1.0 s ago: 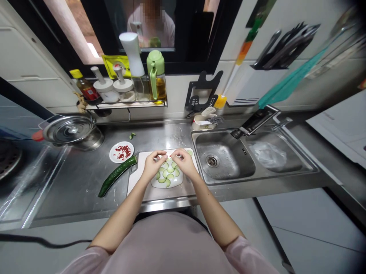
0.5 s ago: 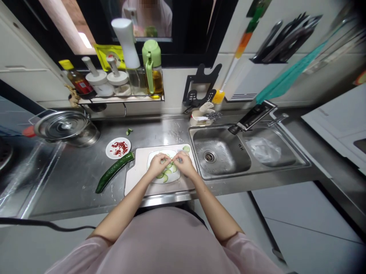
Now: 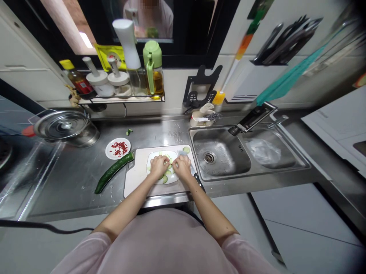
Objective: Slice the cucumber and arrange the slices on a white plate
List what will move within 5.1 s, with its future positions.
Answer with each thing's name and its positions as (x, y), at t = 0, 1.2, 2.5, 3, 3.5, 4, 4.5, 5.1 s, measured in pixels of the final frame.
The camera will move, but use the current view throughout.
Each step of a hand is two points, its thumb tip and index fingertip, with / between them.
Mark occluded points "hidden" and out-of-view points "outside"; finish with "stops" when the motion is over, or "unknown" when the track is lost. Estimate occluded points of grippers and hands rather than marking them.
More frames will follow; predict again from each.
small red chili piece: hidden hidden hidden hidden hidden (115, 145) (124, 142) (150, 153)
left hand: (169, 162)/(168, 162) (171, 163)/(170, 163) (132, 148)/(133, 147) (112, 147)/(115, 147) (120, 150)/(119, 150) (117, 142)/(117, 146) (123, 140)/(126, 143) (150, 152)/(151, 156)

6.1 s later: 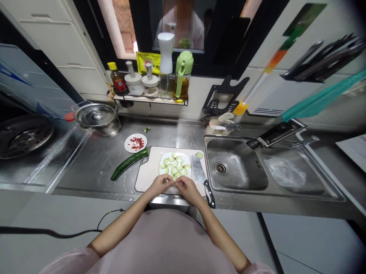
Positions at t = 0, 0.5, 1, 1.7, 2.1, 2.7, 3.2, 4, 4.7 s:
small red chili piece: (174, 183) (166, 171) (173, 174) (174, 174) (174, 174) hidden hidden hidden hidden
left hand: (175, 181)/(173, 184) (166, 171)/(165, 172) (171, 173)/(171, 173) (171, 174)/(172, 173) (172, 174)/(172, 174) (160, 165)/(160, 164) (135, 148)/(133, 147) (129, 143)/(131, 144) (151, 149)/(150, 147)
right hand: (176, 183)/(176, 185) (181, 177)/(180, 179) (176, 174)/(176, 176) (177, 174)/(177, 175) (177, 173)/(177, 174) (192, 177)/(190, 176) (187, 177)/(184, 175) (183, 174)/(182, 173) (188, 173)/(185, 172)

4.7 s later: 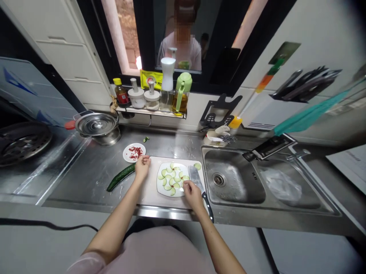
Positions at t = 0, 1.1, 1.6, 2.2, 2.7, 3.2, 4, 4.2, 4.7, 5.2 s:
small red chili piece: (149, 158) (164, 174) (161, 173) (164, 173) (164, 173) (164, 173) (164, 173) hidden hidden hidden
left hand: (149, 159)/(148, 157) (161, 177)/(163, 173) (159, 174)/(160, 172) (162, 175)/(163, 173) (162, 176)/(163, 174) (162, 176)/(163, 174) (161, 175)/(162, 173) (160, 172)/(160, 170) (155, 188)/(152, 183) (159, 189)/(158, 182)
right hand: (185, 185)/(183, 184) (165, 177)/(164, 178) (167, 176)/(167, 177) (166, 175)/(165, 176) (167, 175)/(166, 176) (166, 175)/(166, 175) (165, 175)/(165, 175) (169, 172)/(169, 172) (191, 192)/(191, 187) (187, 190)/(187, 185)

